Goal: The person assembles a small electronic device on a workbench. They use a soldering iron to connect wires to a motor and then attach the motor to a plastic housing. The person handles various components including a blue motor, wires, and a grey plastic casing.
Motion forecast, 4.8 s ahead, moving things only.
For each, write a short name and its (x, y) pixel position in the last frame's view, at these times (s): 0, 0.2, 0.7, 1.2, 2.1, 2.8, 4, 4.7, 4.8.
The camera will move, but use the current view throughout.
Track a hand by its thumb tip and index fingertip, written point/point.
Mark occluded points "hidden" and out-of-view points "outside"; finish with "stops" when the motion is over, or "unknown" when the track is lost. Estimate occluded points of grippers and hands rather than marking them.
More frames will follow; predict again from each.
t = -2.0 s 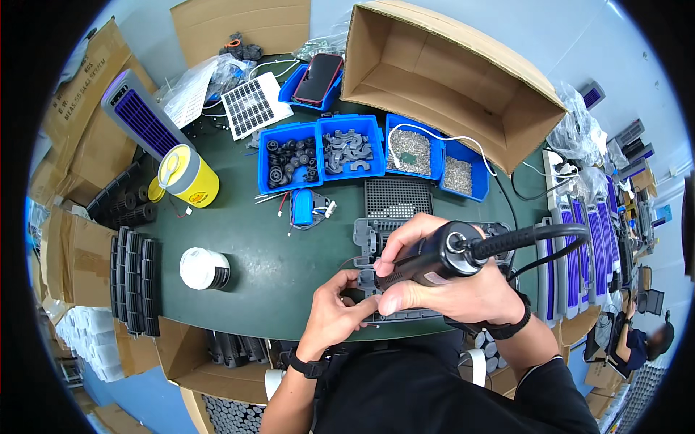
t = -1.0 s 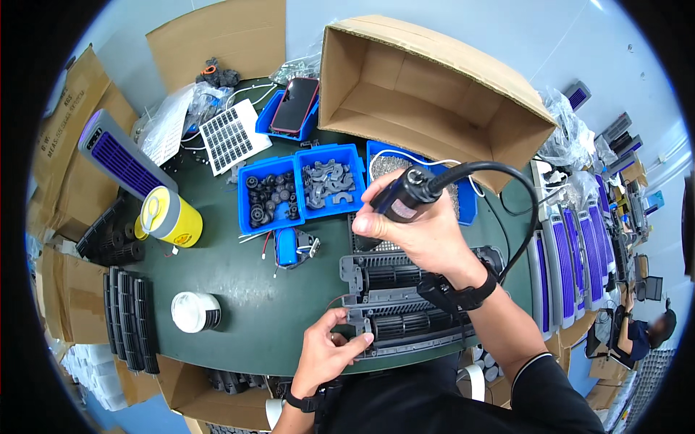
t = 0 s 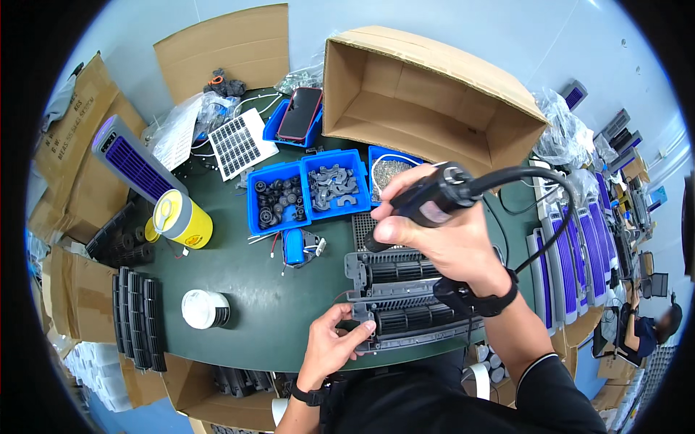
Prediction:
black electric screwdriver: (424, 203) (459, 275) (418, 340) (408, 350) (521, 262) (529, 268) stops
grey fan housing with black rotor: (420, 318) (420, 317) (422, 322) (422, 322) (434, 317) (436, 334) (430, 278) (390, 251) (391, 249)
grey fan housing with black rotor: (416, 269) (416, 269) (416, 269) (416, 269) (416, 269) (423, 277) (541, 265) (486, 244) (487, 241)
left hand: (372, 324)/(361, 311) (371, 318)/(364, 311) (370, 315)/(363, 306) (368, 317)/(361, 307) (360, 322)/(354, 310) (380, 326)/(359, 311) (340, 274)/(322, 234) (377, 298)/(373, 296) (377, 299)/(374, 295)
right hand: (373, 231)/(385, 197) (414, 315)/(424, 236) (382, 367)/(387, 314) (369, 384)/(368, 334) (508, 240)/(522, 229) (454, 268)/(454, 262) (509, 249)/(546, 158) (461, 280)/(466, 275) (460, 280)/(466, 274)

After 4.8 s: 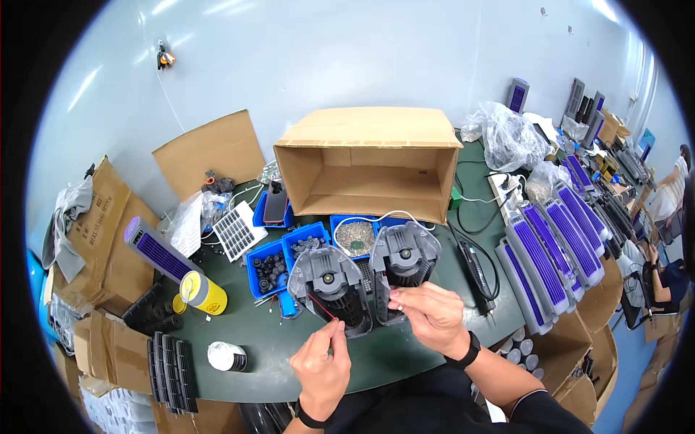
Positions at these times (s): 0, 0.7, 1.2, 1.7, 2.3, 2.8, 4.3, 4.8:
grey cap with blue battery and wires: (288, 304) (288, 304) (291, 308) (302, 304) (335, 359) (339, 380) (330, 370) (327, 372)
left hand: (340, 328)/(336, 324) (288, 265)/(282, 256) (302, 319)/(274, 292) (314, 317)/(297, 295) (330, 376)/(329, 366) (328, 381)/(318, 359) (303, 360)/(314, 354) (306, 361)/(318, 361)
right hand: (399, 302)/(395, 295) (420, 230)/(418, 215) (443, 272)/(434, 252) (455, 338)/(453, 318) (346, 357)/(337, 370) (344, 374)/(336, 382) (335, 377)/(337, 390) (337, 378)/(333, 369)

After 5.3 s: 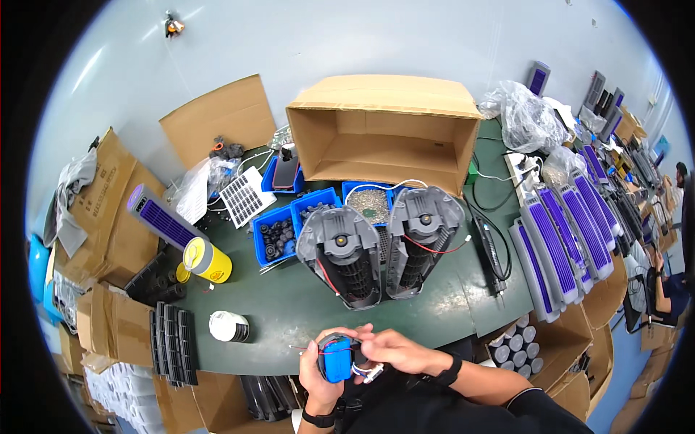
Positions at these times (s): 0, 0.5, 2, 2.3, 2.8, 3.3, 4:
grey cap with blue battery and wires: (338, 358) (330, 347) (338, 356) (335, 350) (341, 353) (350, 354) (347, 344)
left hand: (304, 341)/(349, 332) (301, 331)/(336, 324) (311, 347)/(341, 328) (305, 340)/(340, 324) (316, 343)/(345, 326) (329, 349)/(350, 327) (327, 327)/(353, 318)
right hand: (364, 341)/(351, 358) (354, 378)/(342, 352) (353, 353)/(363, 351) (361, 351)/(363, 342) (364, 351)/(362, 345) (364, 347)/(372, 345) (374, 331)/(377, 336)

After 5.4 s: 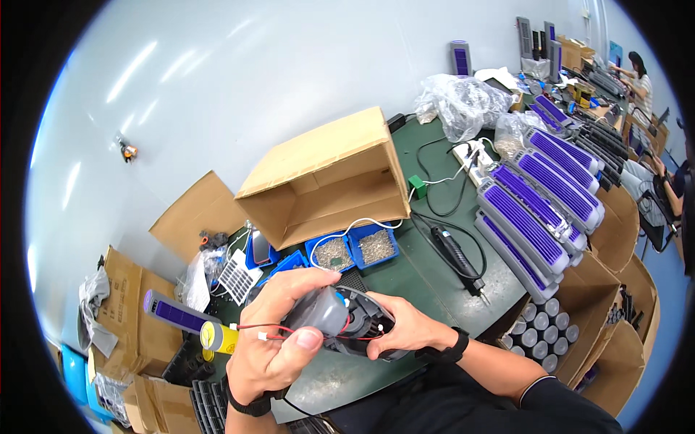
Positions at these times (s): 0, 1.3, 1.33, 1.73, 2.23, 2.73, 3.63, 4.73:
grey fan housing with black rotor: (364, 325) (367, 339) (366, 339) (378, 333) (390, 327) (387, 333) (382, 324) (381, 298)
grey cap with blue battery and wires: (317, 315) (348, 331) (347, 331) (359, 312) (375, 305) (375, 308) (368, 293) (366, 260)
left hand: (316, 333)/(322, 278) (375, 351)/(357, 297) (376, 352)/(357, 297) (391, 319)/(351, 281) (378, 282)/(378, 278) (370, 290)/(372, 285) (357, 270)/(355, 276) (320, 309)/(318, 285)
right hand: (362, 359)/(348, 313) (361, 362)/(349, 314) (361, 361)/(349, 314) (367, 356)/(378, 291) (415, 350)/(372, 324) (414, 352)/(380, 331) (372, 346)/(399, 270) (382, 335)/(409, 273)

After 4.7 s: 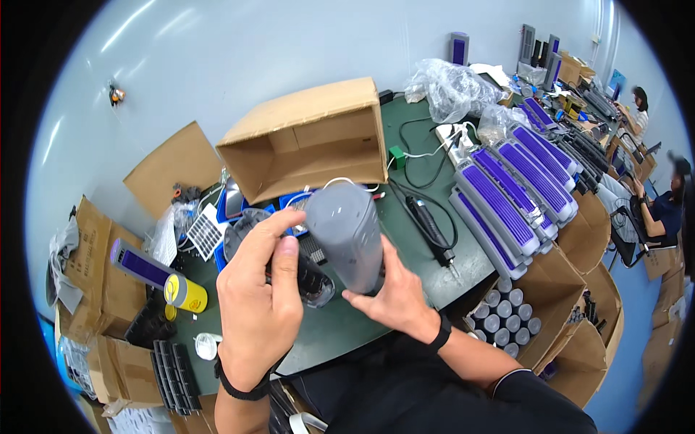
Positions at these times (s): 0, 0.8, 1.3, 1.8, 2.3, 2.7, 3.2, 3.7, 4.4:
grey fan housing with black rotor: (354, 250) (345, 313) (349, 316) (341, 283) (279, 354) (276, 355) (284, 338) (264, 329) (261, 328)
grey cap with blue battery and wires: (340, 214) (319, 247) (323, 265) (307, 250) (182, 299) (198, 321) (225, 325) (205, 329) (207, 317)
left hand: (295, 244)/(296, 220) (315, 221)/(329, 225) (322, 254)/(332, 243) (357, 298)/(275, 223) (168, 360)/(178, 256) (128, 334)/(197, 264) (258, 343)/(223, 281) (226, 355)/(198, 286) (199, 339)/(208, 277)
right hand: (350, 293)/(382, 231) (352, 370)/(373, 296) (356, 373)/(373, 304) (347, 333)/(378, 265) (369, 367)/(314, 368) (367, 372)/(316, 359) (313, 367)/(286, 314) (300, 362)/(276, 310) (298, 360)/(273, 309)

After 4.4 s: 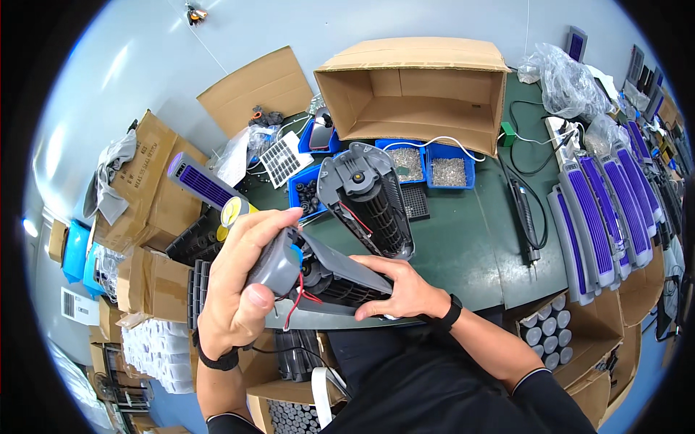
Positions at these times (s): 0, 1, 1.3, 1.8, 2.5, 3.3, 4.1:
grey fan housing with black rotor: (335, 282) (360, 287) (356, 292) (344, 295) (354, 287) (379, 293) (395, 293)
grey cap with blue battery and wires: (280, 264) (231, 259) (248, 250) (286, 255) (311, 256) (326, 265) (352, 292)
left hand: (266, 296)/(291, 212) (148, 247)/(256, 198) (158, 222)/(274, 187) (190, 253)/(308, 185) (246, 263)/(329, 199) (305, 271)/(327, 215) (382, 325)/(355, 234)
right hand: (357, 320)/(347, 259) (360, 344)/(369, 236) (342, 305)/(376, 272) (340, 278)/(351, 264) (337, 281)/(345, 271) (378, 324)/(402, 266) (382, 306)/(395, 268)

